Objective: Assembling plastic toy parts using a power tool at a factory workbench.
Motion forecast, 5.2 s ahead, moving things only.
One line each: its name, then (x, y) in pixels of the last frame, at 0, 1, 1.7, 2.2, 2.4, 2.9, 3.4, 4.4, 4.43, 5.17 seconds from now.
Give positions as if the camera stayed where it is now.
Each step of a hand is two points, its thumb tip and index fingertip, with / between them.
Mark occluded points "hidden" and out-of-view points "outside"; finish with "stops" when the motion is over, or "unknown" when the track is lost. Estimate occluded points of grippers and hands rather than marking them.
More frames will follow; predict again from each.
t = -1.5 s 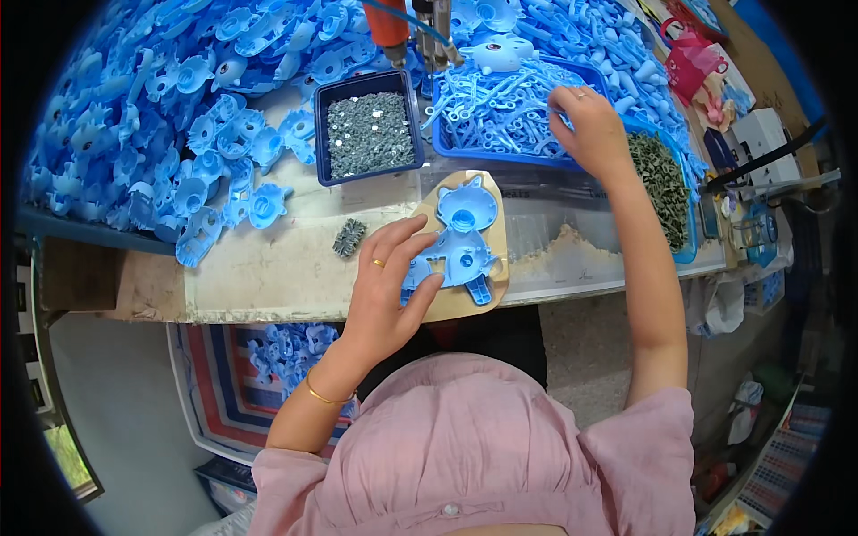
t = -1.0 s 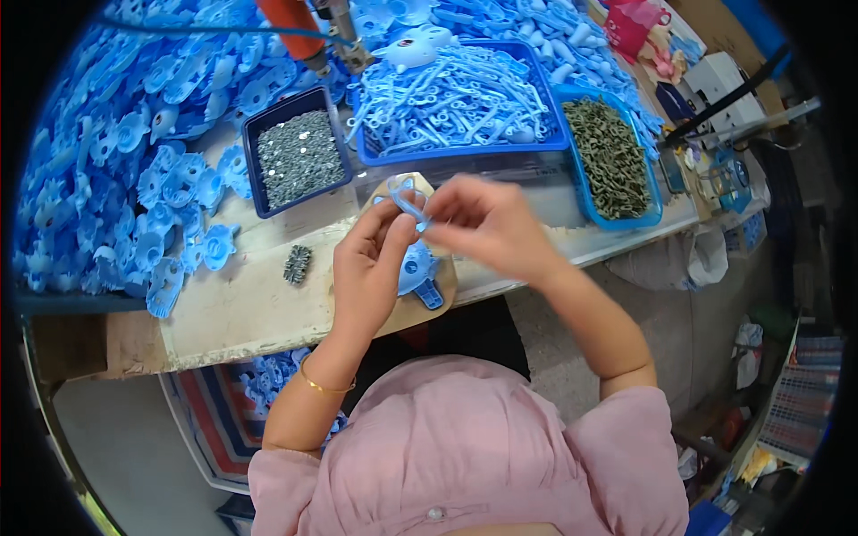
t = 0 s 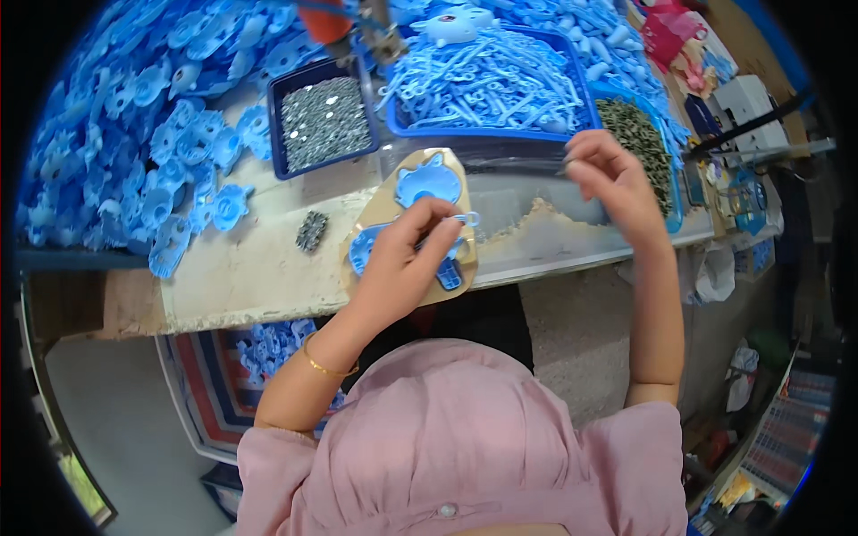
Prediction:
blue toy body shell: (426, 194) (426, 194) (413, 239) (412, 241) (406, 245) (396, 251) stops
orange electric screwdriver: (326, 21) (326, 21) (326, 21) (326, 21) (326, 21) outside outside (420, 0) (419, 2) (438, 23)
thin blue plastic link rod: (460, 220) (435, 245) (412, 239) (413, 245) hidden hidden hidden hidden hidden hidden
small dark metal spring: (563, 166) (453, 244) hidden hidden hidden hidden hidden hidden hidden hidden
left hand: (453, 227)/(454, 225) (441, 249)/(441, 240) (390, 254)/(378, 224) (388, 258)/(382, 251) (393, 254)/(386, 246) (354, 141)/(353, 136) (353, 121)/(347, 115) (395, 136)/(388, 130) (402, 145)/(394, 138) (421, 178)/(411, 168)
right hand: (575, 165)/(574, 159) (457, 236)/(449, 223) (440, 230)/(441, 213) (447, 233)/(440, 215) (423, 226)/(405, 202) (313, 30)/outside (340, 31)/outside (387, 54)/(376, 13) (384, 50)/(376, 12) (366, 59)/(367, 34)

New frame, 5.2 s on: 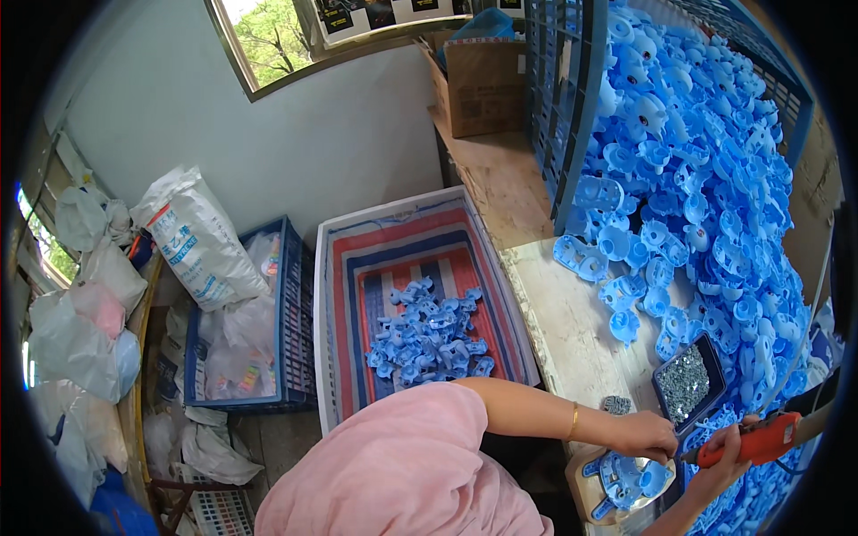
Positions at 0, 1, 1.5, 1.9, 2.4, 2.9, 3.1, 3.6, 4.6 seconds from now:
orange electric screwdriver: (751, 442) (740, 443) (735, 441) (732, 467) (722, 459) stops
left hand: (658, 467)/(662, 458) (627, 489)/(631, 481) (616, 495)/(621, 486) (609, 488)/(627, 474) (583, 486)/(609, 472) stops
right hand: (737, 426)/(747, 415) (711, 454)/(733, 433) (702, 460)/(723, 442) (690, 468)/(715, 451) (685, 440)/(701, 429) (682, 435)/(694, 427) (681, 436)/(693, 428) (681, 437)/(692, 429) (677, 438)/(687, 434)

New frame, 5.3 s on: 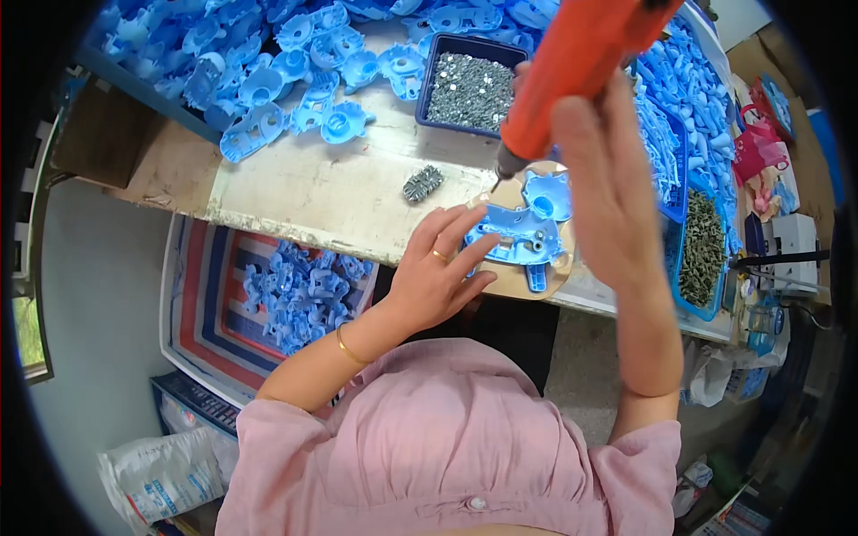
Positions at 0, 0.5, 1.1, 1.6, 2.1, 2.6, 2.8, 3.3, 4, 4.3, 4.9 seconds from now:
blue toy body shell: (521, 233) (538, 231) (526, 223) (544, 240) hidden hidden hidden hidden hidden hidden hidden
blue toy body shell: (338, 121) (338, 121) (338, 121) (338, 121) (338, 121) (338, 121) (338, 121) (338, 121) (338, 121) (338, 121) (346, 101)
orange electric screwdriver: (576, 60) (537, 37) stops
black pneumatic screwdriver: hidden hidden (695, 153) (726, 107) (600, 32) stops
blue toy leg piece: hidden hidden hidden hidden hidden (670, 109) (597, 237) (566, 252) (532, 253) (537, 279) (540, 253)
blue toy leg piece: hidden hidden hidden hidden hidden hidden hidden hidden (692, 111) (562, 236) (474, 247)
left hand: (487, 276)/(496, 239) (519, 275)/(531, 247) (522, 270)/(528, 252) (515, 281)/(522, 267) (344, 335)/(348, 272) (567, 253)/(587, 217) (599, 250)/(613, 212) (559, 275)/(575, 242) (529, 295)/(552, 266) (523, 316)/(533, 284) (341, 134)/(335, 118)

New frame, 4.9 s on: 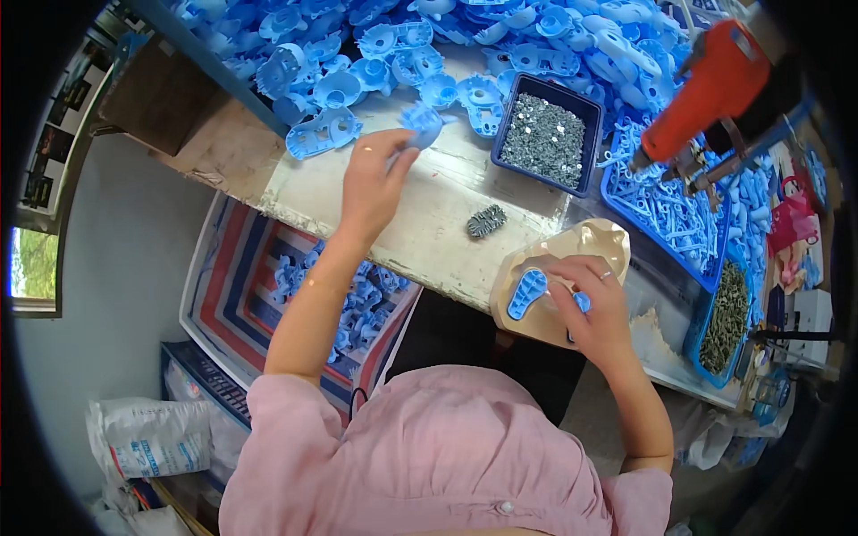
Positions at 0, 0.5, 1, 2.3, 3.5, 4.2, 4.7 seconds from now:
blue toy body shell: (420, 126) (612, 267) (569, 279) (592, 284) (588, 274) (588, 274) (569, 284)
thin blue plastic link rod: hidden hidden hidden (684, 262) (594, 288) (576, 299) (566, 285)
blue toy leg piece: (581, 306) (576, 327) stops
left hand: (411, 158)/(407, 141) (513, 280)/(507, 208) (516, 311)/(537, 241) (586, 290)/(603, 255) (594, 289)/(586, 281) (580, 303)/(576, 287) (542, 289)/(557, 252)
right hand: (551, 290)/(553, 263) (595, 310)/(618, 277) (560, 319)/(545, 287) (687, 268)/(678, 265) (620, 285)/(613, 273) (600, 295)/(593, 289) (589, 291)/(592, 277)

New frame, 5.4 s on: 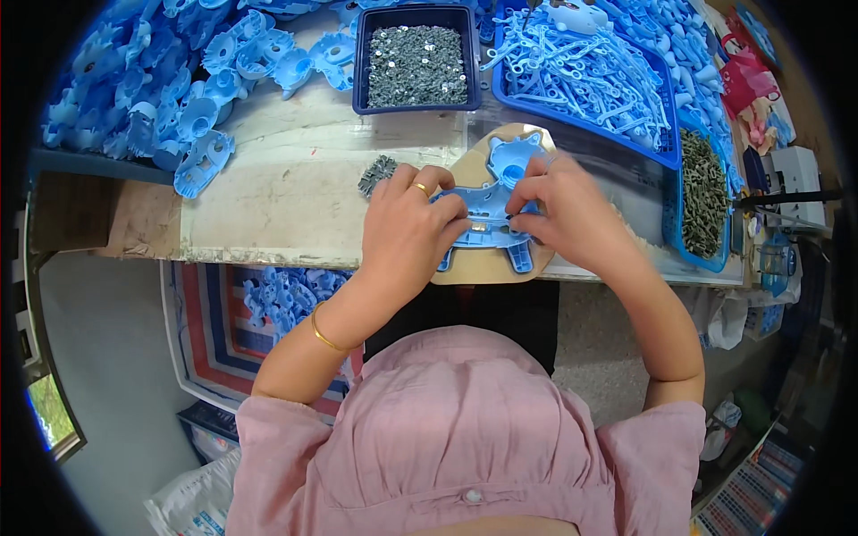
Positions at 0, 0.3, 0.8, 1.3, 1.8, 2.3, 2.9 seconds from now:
blue toy body shell: (485, 210) (484, 223) (466, 217) stops
orange electric screwdriver: outside outside outside outside outside (587, 20) (574, 40)
small silver screw: hidden hidden hidden hidden hidden (486, 176) (457, 206)
left hand: (461, 225)/(456, 216) (465, 222)/(454, 212) (389, 92)/(376, 87) (416, 76)/(402, 77) (428, 94)/(416, 92) (478, 187)/(478, 171) (480, 223)/(482, 187)
right hand: (523, 221)/(518, 207) (505, 193)/(500, 157) outside (449, 8)/outside (474, 33)/outside (488, 66)/(487, 12) (471, 104)/(464, 50)

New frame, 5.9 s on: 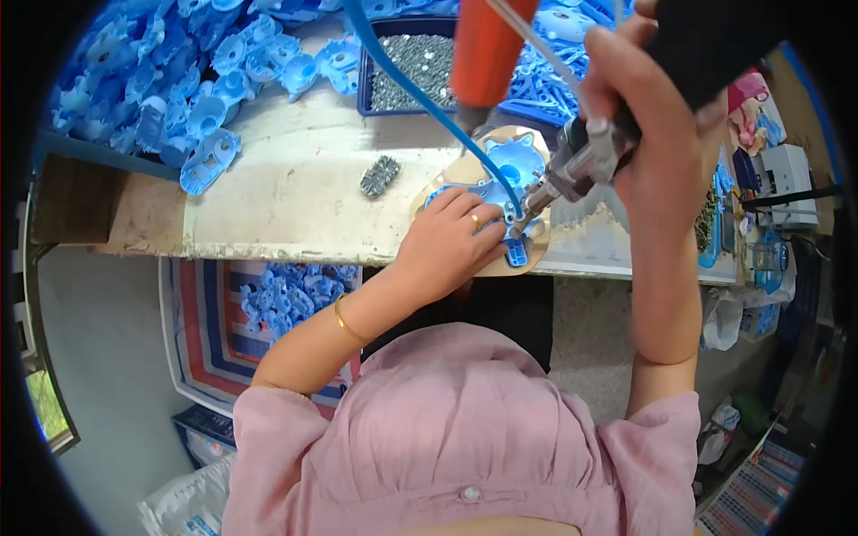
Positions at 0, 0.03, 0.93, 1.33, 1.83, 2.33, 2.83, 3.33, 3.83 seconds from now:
blue toy body shell: (210, 161) (210, 161) (210, 161) (210, 161) (210, 161) (210, 161) (210, 161) (230, 138) (473, 187)
black pneumatic screwdriver: (657, 87) (658, 73) outside stops
blue toy leg piece: hidden hidden hidden (590, 172) (530, 223) (512, 234) (510, 251) stops
blue toy leg piece: hidden hidden hidden hidden hidden (596, 69) (455, 235) (451, 233) hidden
left hand: (501, 246)/(499, 231) (499, 246)/(497, 232) (346, 292)/(344, 236) (565, 214)/(574, 145) (510, 263)/(536, 226) (513, 274)/(519, 239) (301, 177)/(299, 166) (255, 153)/(250, 148) (478, 262)/(488, 244)
right hand: (631, 16)/outside outside (637, 52)/(652, 60) (601, 179)/(603, 176) (620, 38)/(618, 21) (617, 71)/(603, 55) (453, 220)/(473, 205) (468, 196)/(480, 193) (506, 206)/(509, 200)

